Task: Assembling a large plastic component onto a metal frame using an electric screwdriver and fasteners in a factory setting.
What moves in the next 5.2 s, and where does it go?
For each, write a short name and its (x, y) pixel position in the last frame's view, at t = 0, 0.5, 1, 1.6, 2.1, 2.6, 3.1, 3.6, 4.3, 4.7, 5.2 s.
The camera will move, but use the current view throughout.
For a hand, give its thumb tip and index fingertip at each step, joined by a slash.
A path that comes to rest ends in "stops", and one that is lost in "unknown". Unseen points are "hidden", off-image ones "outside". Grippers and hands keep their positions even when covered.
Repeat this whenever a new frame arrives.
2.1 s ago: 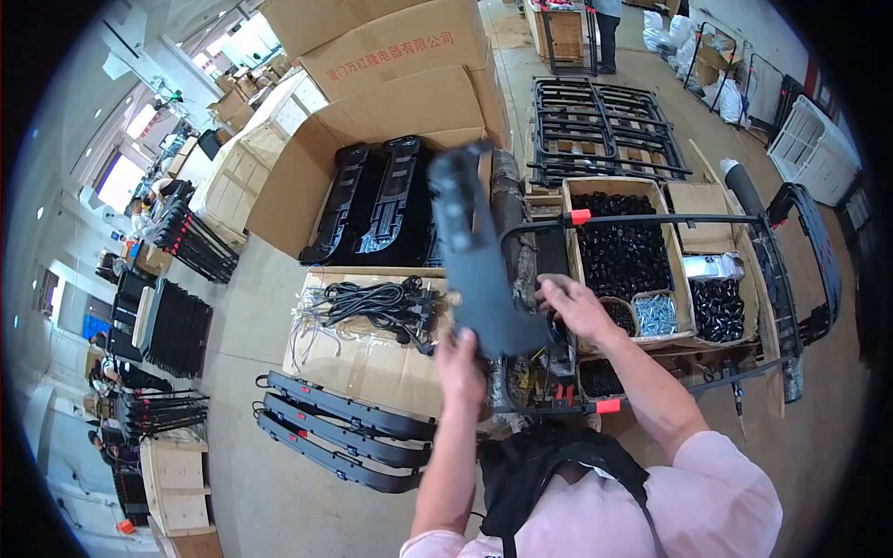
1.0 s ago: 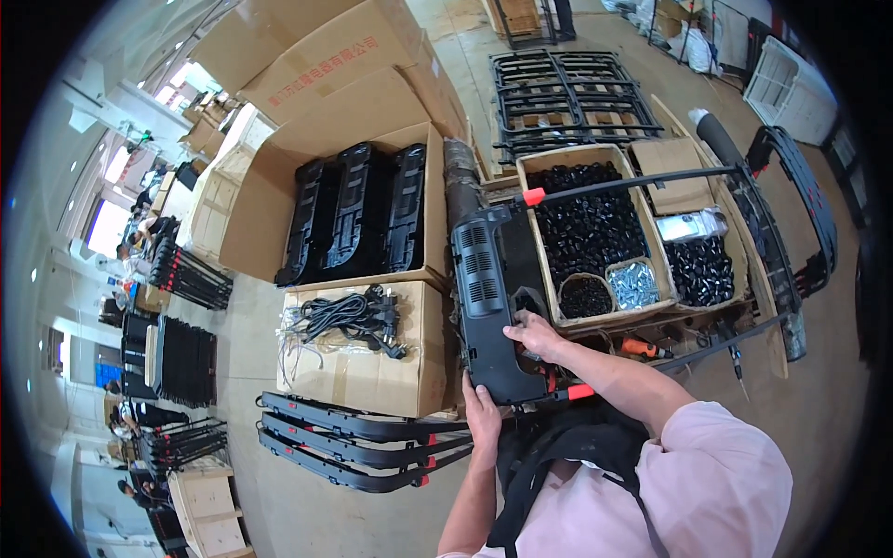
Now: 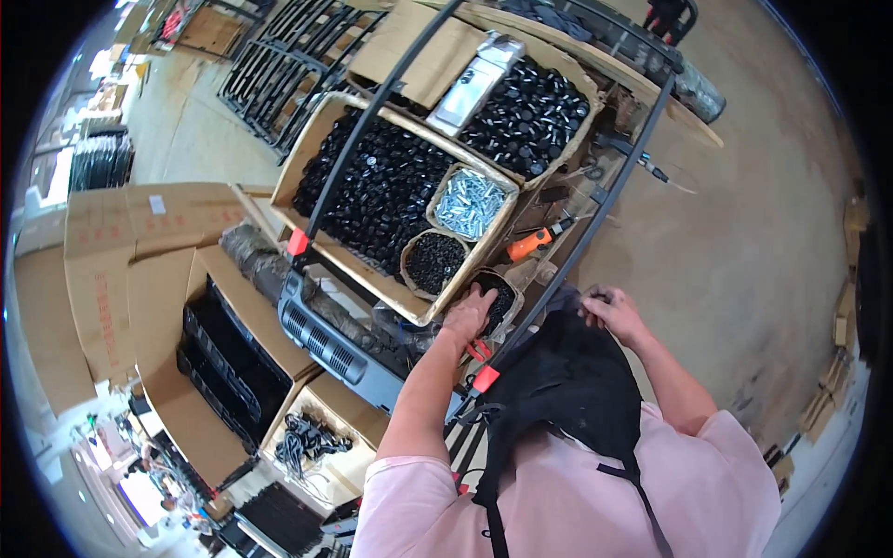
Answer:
orange power screwdriver: (533, 243) (534, 241) (546, 226) (605, 263) (603, 299) (474, 335) (416, 362) (351, 388) (315, 386) stops
handful of small black screws: hidden hidden (486, 306) (468, 315) (462, 332) (463, 348) (427, 365) (395, 381) hidden hidden hidden
left hand: (482, 318)/(492, 296) (485, 300)/(485, 295) (490, 289)/(498, 295) (477, 296)/(483, 303) (443, 305)/(459, 302) (428, 333)/(438, 325) (396, 360)/(403, 349) (368, 377)/(373, 365) (388, 369)/(392, 357) stops
right hand: (585, 300)/(582, 304) (510, 248)/(509, 256) (538, 226)/(539, 229) (587, 270)/(586, 255) (577, 312)/(566, 263) (470, 351)/(434, 313) (427, 373)/(390, 344) (366, 398)/(336, 373) (332, 400)/(308, 375) (336, 397)/(315, 381) (339, 399)/(321, 387)

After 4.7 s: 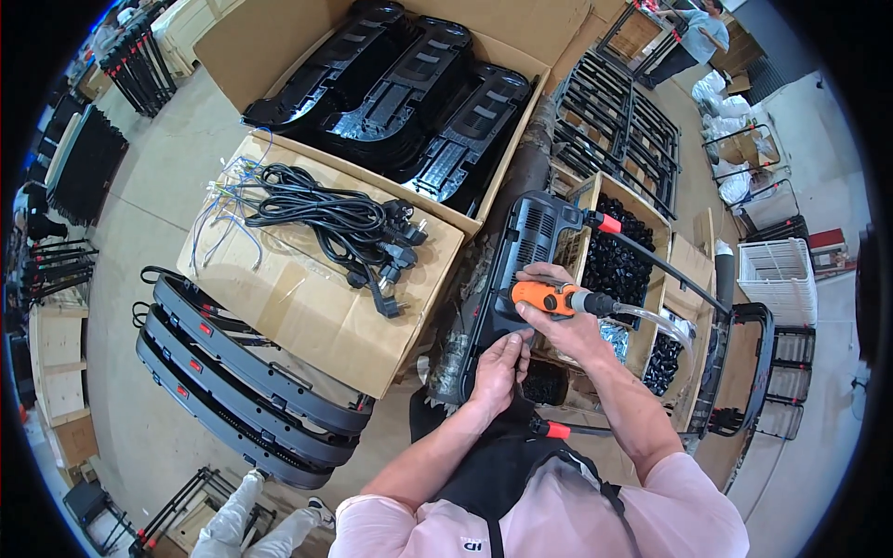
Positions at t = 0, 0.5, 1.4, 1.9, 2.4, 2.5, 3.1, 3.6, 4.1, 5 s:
orange power screwdriver: (551, 299) (541, 291) (623, 408) (613, 434) (594, 444) (592, 444) (565, 450) (565, 446) (587, 452) (565, 454)
handful of small black screws: hidden hidden (529, 405) (528, 440) hidden hidden hidden hidden (494, 447) (497, 436)
left hand: (516, 337)/(530, 334) (521, 335)/(527, 334) (526, 378)/(536, 380) (522, 417)/(535, 418) (513, 396)/(518, 383) (517, 390)/(519, 375) (508, 390)/(511, 383) (491, 420)/(505, 419) (498, 423)/(511, 424) (490, 413)/(506, 415)
right hand: (521, 307)/(527, 273) (513, 309)/(515, 280) (596, 421)/(608, 385) (589, 448)/(597, 415) (570, 453)/(579, 422) (567, 453)/(576, 423) (547, 457)/(550, 432) (545, 458)/(546, 431) (562, 464)/(572, 430) (543, 464)/(549, 433)

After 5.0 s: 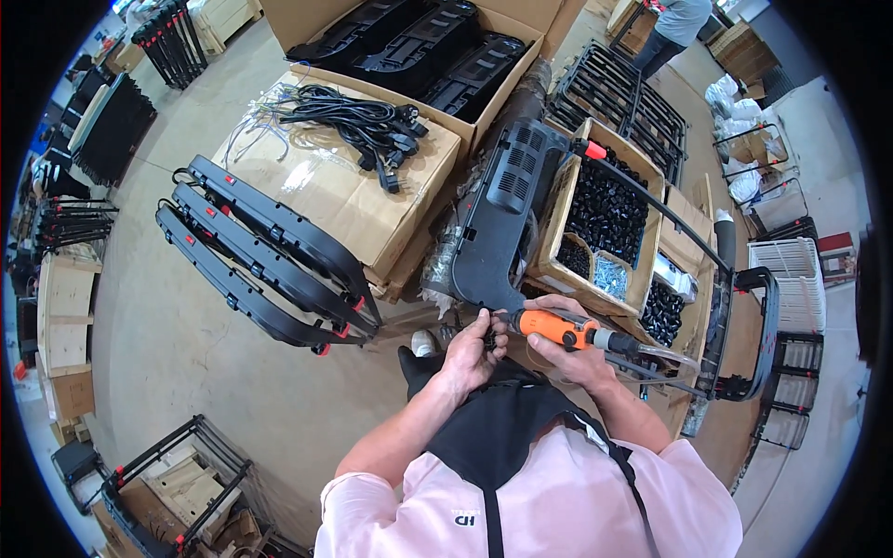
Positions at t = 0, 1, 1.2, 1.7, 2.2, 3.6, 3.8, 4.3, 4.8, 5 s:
orange power screwdriver: (558, 329) (523, 316) (536, 314) (550, 309) (530, 266) (538, 251) (579, 243) (648, 198) (626, 129) (614, 129)
handful of small black screws: (490, 339) hidden hidden (476, 319) hidden (470, 288) (496, 270) (567, 232) (578, 241) (569, 231)
left hand: (483, 311)/(500, 316) (481, 318)/(494, 325) (475, 311)/(487, 319) (467, 286)/(480, 291) (479, 290)/(493, 292) (461, 260)/(476, 264) (488, 239)/(502, 244) (557, 208)/(572, 212) (578, 218)/(584, 221) (570, 212)/(574, 215)
right hand: (534, 341)/(539, 303) (501, 328)/(498, 297) (508, 323)/(512, 288) (519, 318)/(527, 279) (499, 274)/(508, 238) (506, 264)/(516, 225) (549, 255)/(559, 217) (629, 198)/(632, 175) (609, 131)/(612, 117) (598, 131)/(599, 118)

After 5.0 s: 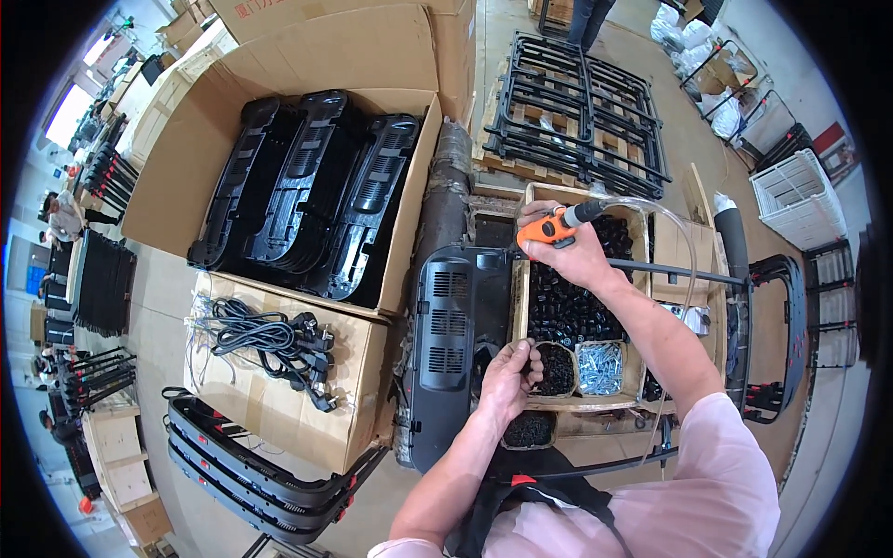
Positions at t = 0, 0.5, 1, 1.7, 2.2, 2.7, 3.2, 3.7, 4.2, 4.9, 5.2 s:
orange power screwdriver: (550, 229) (537, 227) (551, 230) (540, 224) (505, 211) (495, 205) (508, 217) (511, 246) (469, 244) (457, 247) (452, 240)
handful of small black screws: (527, 368) (519, 324) (498, 285) (489, 276) (512, 308) (499, 313) (487, 319) (468, 303) (478, 318) (513, 380) (505, 405)
left hand: (524, 344)/(531, 342) (508, 296)/(522, 303) (479, 263)/(493, 260) (470, 255)/(485, 247) (491, 289)/(512, 287) (497, 300)/(512, 292) (465, 291)/(481, 288) (443, 282)/(456, 274) (456, 304)/(472, 297) (499, 360)/(515, 353) (499, 385)/(511, 381)
right hand: (527, 245)/(527, 217) (518, 251)/(515, 229) (521, 255)/(520, 214) (505, 252)/(502, 210) (477, 238)/(475, 207) (472, 236)/(470, 218) (473, 249)/(470, 211) (467, 286)/(465, 240) (431, 281)/(428, 239) (423, 283)/(419, 260) (423, 277)/(419, 250)

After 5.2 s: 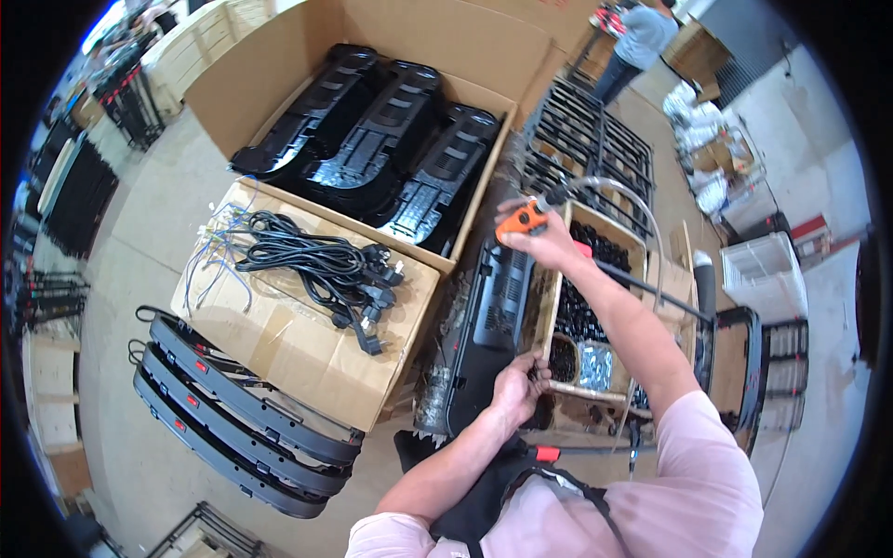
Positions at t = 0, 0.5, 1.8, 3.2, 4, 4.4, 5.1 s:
orange power screwdriver: (525, 219) (574, 233) (680, 381) (621, 313) stops
handful of small black screws: (534, 375) (522, 402) hidden hidden hidden hidden hidden
small black plastic wheel: hidden hidden hidden (561, 388) (579, 379) (572, 381) (555, 382)
left hand: (532, 356)/(542, 354) (523, 383)/(532, 384) (546, 308)/(549, 302) (563, 375)/(565, 371) (567, 378)/(569, 381) (562, 382)/(564, 386) (544, 378)/(551, 383)
right hand: (508, 238)/(505, 217) (557, 253)/(561, 222) (676, 379)/(673, 363) (585, 365)/(586, 365) (592, 375)/(589, 369) (584, 377)/(581, 370) (574, 378)/(565, 368)

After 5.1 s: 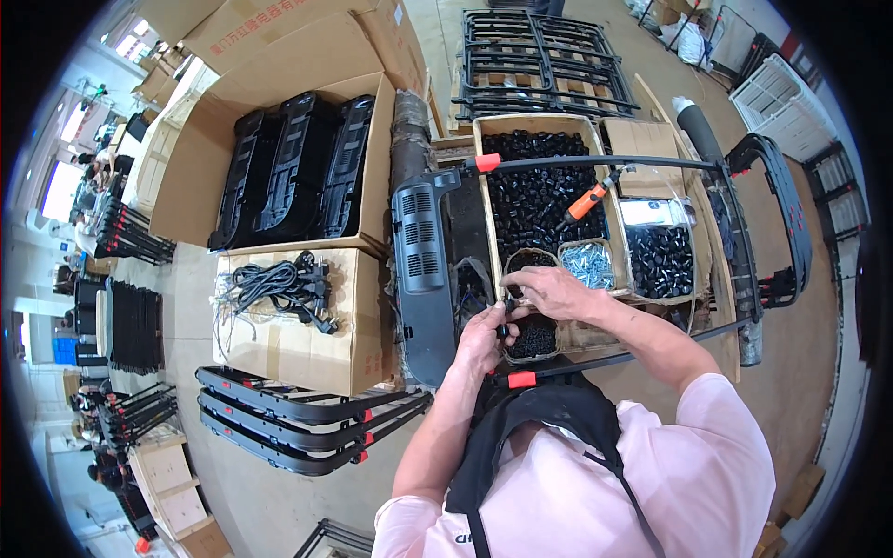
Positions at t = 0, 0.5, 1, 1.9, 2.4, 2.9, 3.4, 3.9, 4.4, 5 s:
small black plastic wheel: (509, 303) (481, 311) (409, 331) stops
small black plastic wheel: hidden hidden (461, 370) (450, 328) (462, 312) (412, 225) (401, 222) stops
left hand: (501, 302)/(515, 304) (474, 312)/(489, 315) (459, 367)/(470, 353) (447, 333)/(458, 323) (460, 311)/(475, 310) (442, 309)/(468, 304) (451, 327)/(474, 321) (471, 330)/(490, 325) (498, 327)/(514, 324) (496, 307)/(512, 307)
right hand: (527, 292)/(513, 286) (492, 318)/(484, 303) (421, 335)/(412, 323) (456, 309)/(452, 307) (469, 306)/(466, 299) (422, 236)/(417, 221) (405, 230)/(404, 218) (520, 270)/(516, 266) (531, 294)/(517, 291) (527, 289)/(527, 287)

